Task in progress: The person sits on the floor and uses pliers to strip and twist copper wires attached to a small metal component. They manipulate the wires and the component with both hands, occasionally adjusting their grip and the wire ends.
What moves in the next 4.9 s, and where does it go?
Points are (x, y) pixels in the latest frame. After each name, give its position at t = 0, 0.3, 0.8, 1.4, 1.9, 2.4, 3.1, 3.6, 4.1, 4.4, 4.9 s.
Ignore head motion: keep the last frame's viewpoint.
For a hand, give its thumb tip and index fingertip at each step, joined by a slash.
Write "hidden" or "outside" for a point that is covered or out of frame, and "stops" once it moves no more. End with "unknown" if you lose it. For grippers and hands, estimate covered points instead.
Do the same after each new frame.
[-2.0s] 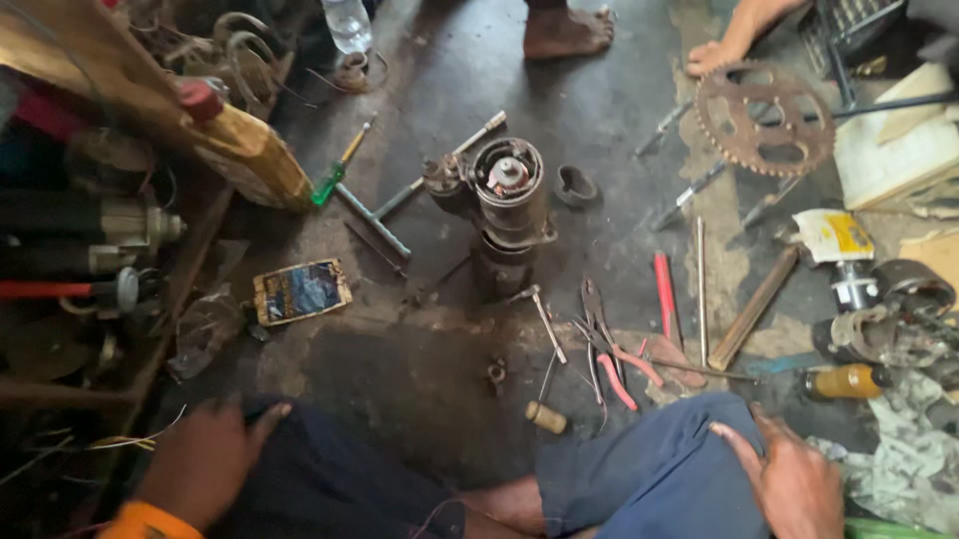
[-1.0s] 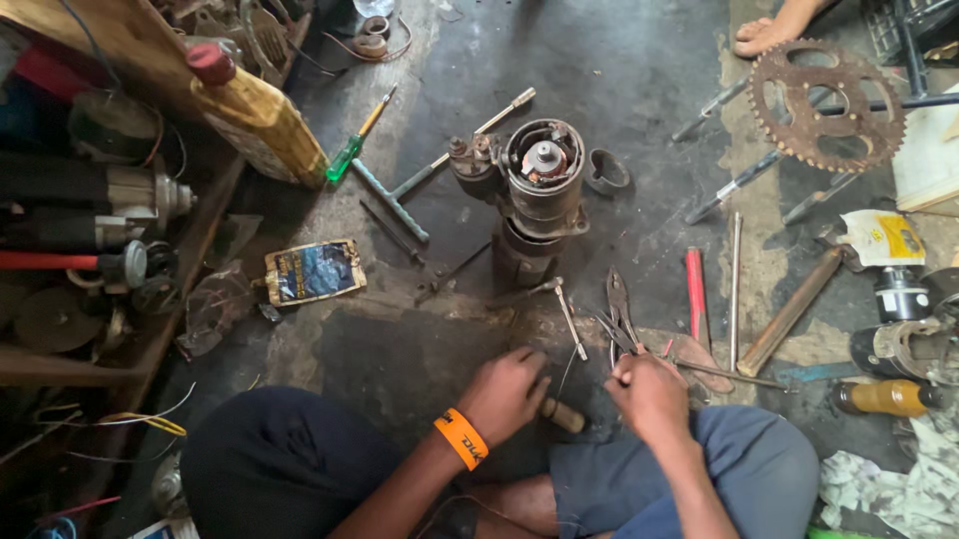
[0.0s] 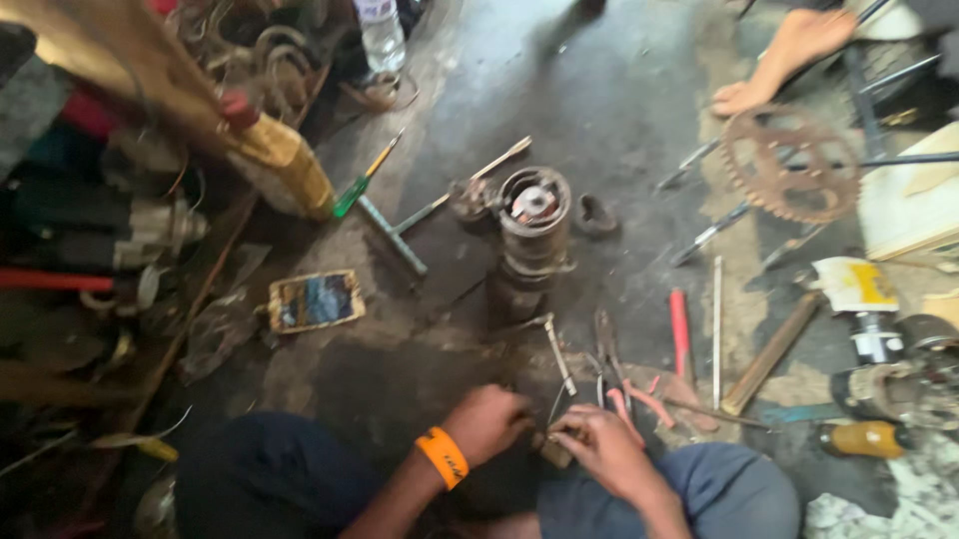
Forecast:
thin copper wire: (542, 428) (546, 428) (551, 427) (556, 435) hidden hidden (527, 418) (554, 424) (572, 402) (547, 427) (579, 408)
left hand: (528, 425)/(527, 419) (527, 401)/(527, 419) (527, 403)/(558, 375) (539, 425)/(556, 406) (537, 405)/(531, 419) (530, 379)/(543, 386) (536, 383)/(546, 393) (541, 405)/(546, 414) (534, 409)/(533, 406) (520, 390)/(528, 405) (543, 416)/(540, 428)
right hand: (557, 438)/(555, 431) (583, 395)/(579, 386) (573, 424)/(562, 428) (578, 435)/(571, 443) (569, 405)/(568, 396) (536, 417)/(541, 413) (531, 460)/(526, 463) (572, 424)/(563, 424) (621, 411)/(603, 411) (565, 432)/(557, 434) (625, 406)/(609, 402)

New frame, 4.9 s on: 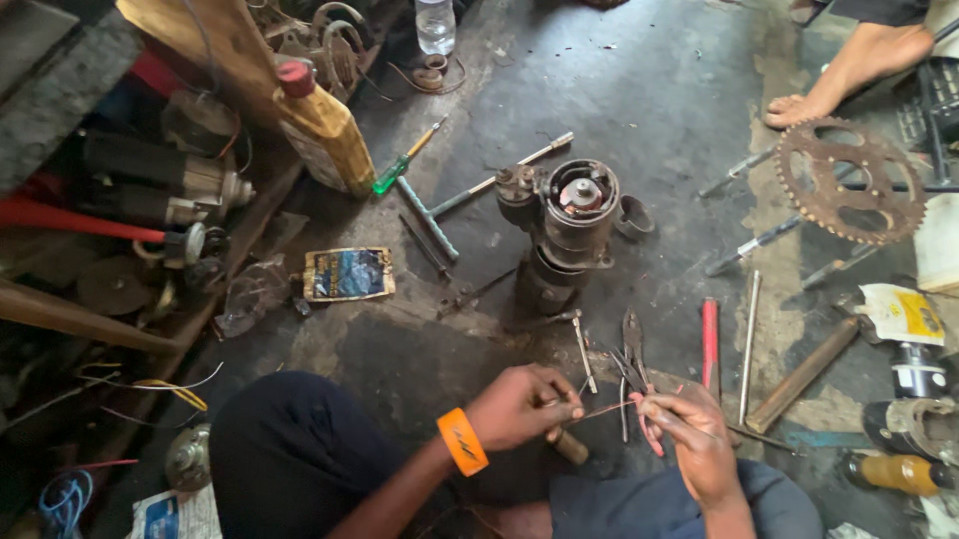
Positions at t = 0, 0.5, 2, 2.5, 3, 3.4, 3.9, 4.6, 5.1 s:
thin copper wire: (605, 409) (576, 409) (589, 402) (578, 399) (577, 386) (596, 402) (597, 438) hidden hidden
left hand: (570, 411)/(566, 423) (564, 384)/(558, 386) (556, 410)/(554, 401) (536, 402)/(526, 409) (542, 389)/(545, 397) (552, 402)/(556, 407) (559, 438)/(555, 437) (559, 437)/(593, 398) (563, 451)/(594, 425)
right hand: (650, 413)/(634, 407) (605, 439)/(594, 437) (631, 412)/(618, 406) (624, 411)/(620, 402) (728, 488)/(818, 495) (750, 462)/(768, 477) (647, 477)/(664, 441) (592, 424)/(581, 427) (599, 432)/(592, 429)

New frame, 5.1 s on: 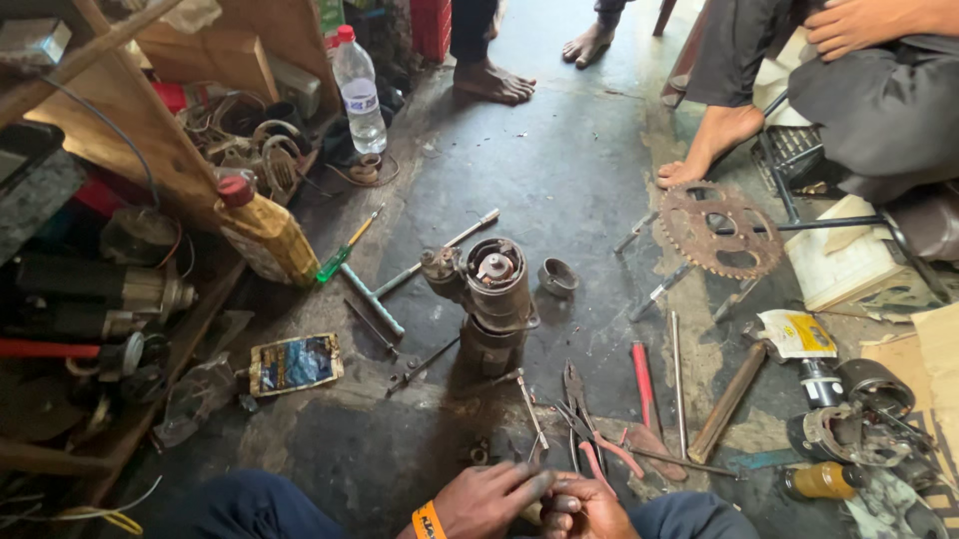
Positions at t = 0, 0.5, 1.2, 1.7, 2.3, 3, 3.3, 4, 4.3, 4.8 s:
thin copper wire: hidden (524, 475) (521, 472) (519, 492) (541, 488) (529, 477) (538, 488) (525, 453) (551, 473) (536, 476)
left hand: (519, 508)/(544, 474) (512, 501)/(508, 492) (504, 439)/(513, 453) (513, 443)/(523, 422) (522, 493)/(530, 475) (517, 495)/(531, 460) (530, 499)/(526, 509) (479, 419)/(489, 436) (421, 383)/(436, 391) (510, 487)/(530, 458)
right hand: (559, 484)/(552, 482) (542, 480)/(539, 478) (539, 509)/(527, 513) (541, 506)/(532, 520) (556, 500)/(554, 521) (539, 495)/(535, 510) (558, 479)/(547, 490) (560, 484)/(551, 488) (568, 478)/(558, 481) (554, 487)/(543, 494)

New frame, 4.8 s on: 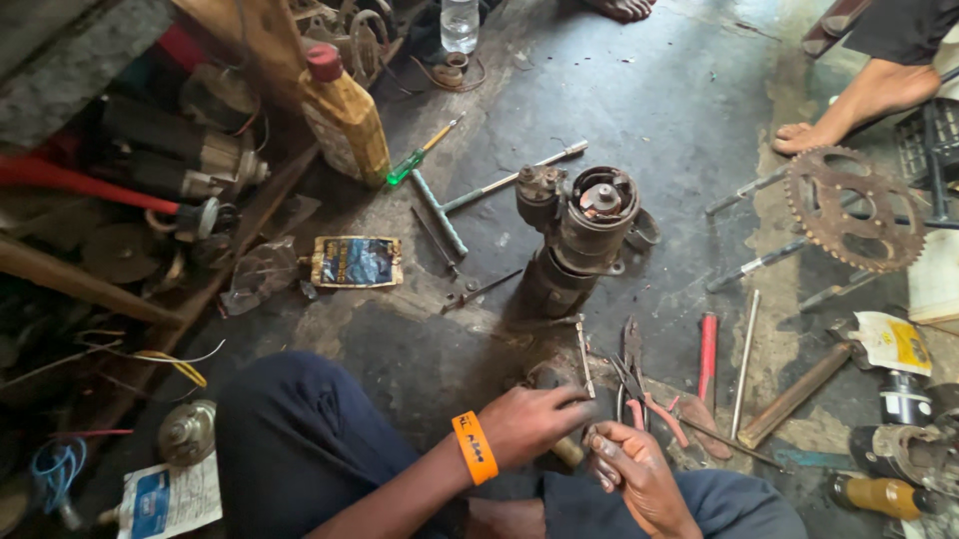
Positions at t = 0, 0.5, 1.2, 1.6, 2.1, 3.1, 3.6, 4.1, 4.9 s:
thin copper wire: (587, 425) (590, 420) (603, 416) (579, 407) (569, 415) (546, 435) (597, 408) (591, 430) (572, 412)
left hand: (566, 430)/(593, 408) (574, 429)/(576, 420) (593, 437)/(599, 442) (557, 382)/(546, 382) (568, 387)/(581, 400) (555, 386)/(565, 387) (552, 393)/(549, 411) (591, 431)/(603, 393) (544, 413)/(533, 421)
right hand: (598, 439)/(583, 442) (620, 432)/(608, 432) (601, 420)/(589, 416) (599, 444)/(583, 440) (535, 462)/(534, 457) (546, 484)/(543, 483) (663, 435)/(645, 418) (610, 438)/(594, 433) (601, 424)/(599, 413)

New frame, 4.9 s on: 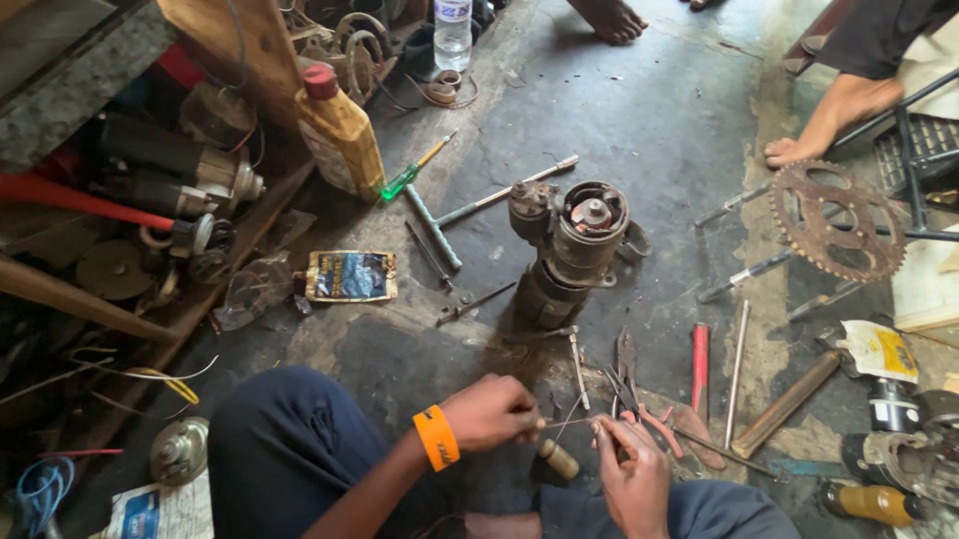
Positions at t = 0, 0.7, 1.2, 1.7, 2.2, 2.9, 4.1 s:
thin copper wire: (569, 422) (578, 427) (557, 437) (551, 447) (597, 429) (592, 433) (556, 445)
left hand: (542, 423)/(531, 432) (563, 411)/(558, 411) (569, 412)/(578, 416) (565, 412)/(566, 416) (584, 428)/(573, 444) (579, 442)/(556, 451) (577, 418)/(578, 424)
right hand: (599, 433)/(597, 423) (597, 454)/(584, 443) (545, 473)/(540, 464) (557, 480)/(548, 475) (611, 444)/(600, 427) (609, 440)/(605, 426) (542, 479)/(539, 470)

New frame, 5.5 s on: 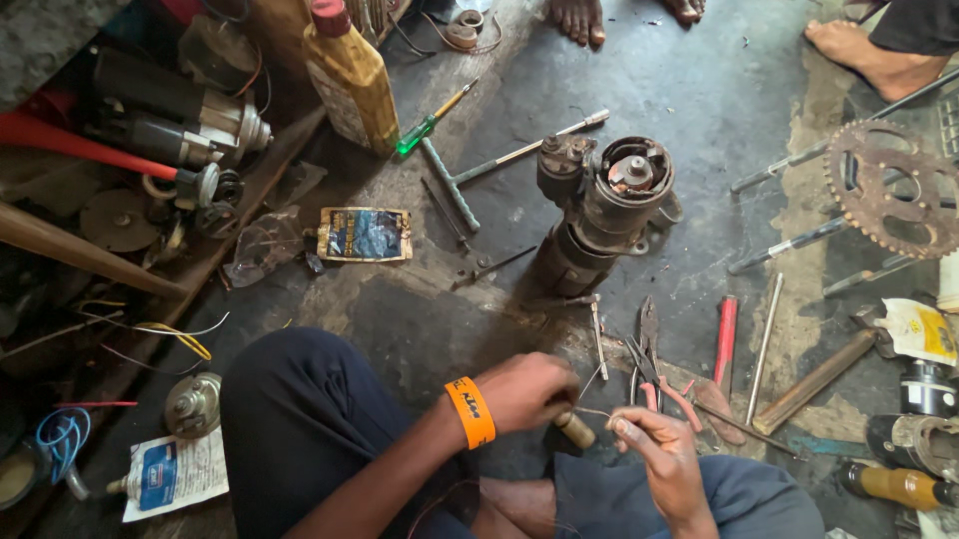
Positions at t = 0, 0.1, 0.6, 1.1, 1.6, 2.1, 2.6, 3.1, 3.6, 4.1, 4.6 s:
thin copper wire: (593, 412) (587, 407) (578, 389) (564, 373) (557, 367) (549, 370) (550, 372) hidden hidden hidden hidden
left hand: (564, 409)/(566, 400) (564, 401)/(564, 391) (530, 360)/(527, 360) (522, 339)/(525, 328) (527, 395)/(526, 380) (526, 383)/(531, 371) (523, 378)/(531, 376) (528, 381)/(540, 377) (539, 387)/(539, 382) (532, 378)/(536, 376) (527, 382)/(535, 371)
right hand: (621, 425)/(610, 424) (614, 424)/(604, 421) (581, 400)/(595, 363) (581, 383)/(580, 371) (568, 373)/(565, 366) (558, 377)/(555, 371) (560, 381)/(556, 373) (558, 389)/(552, 375) (554, 389)/(549, 376) stops

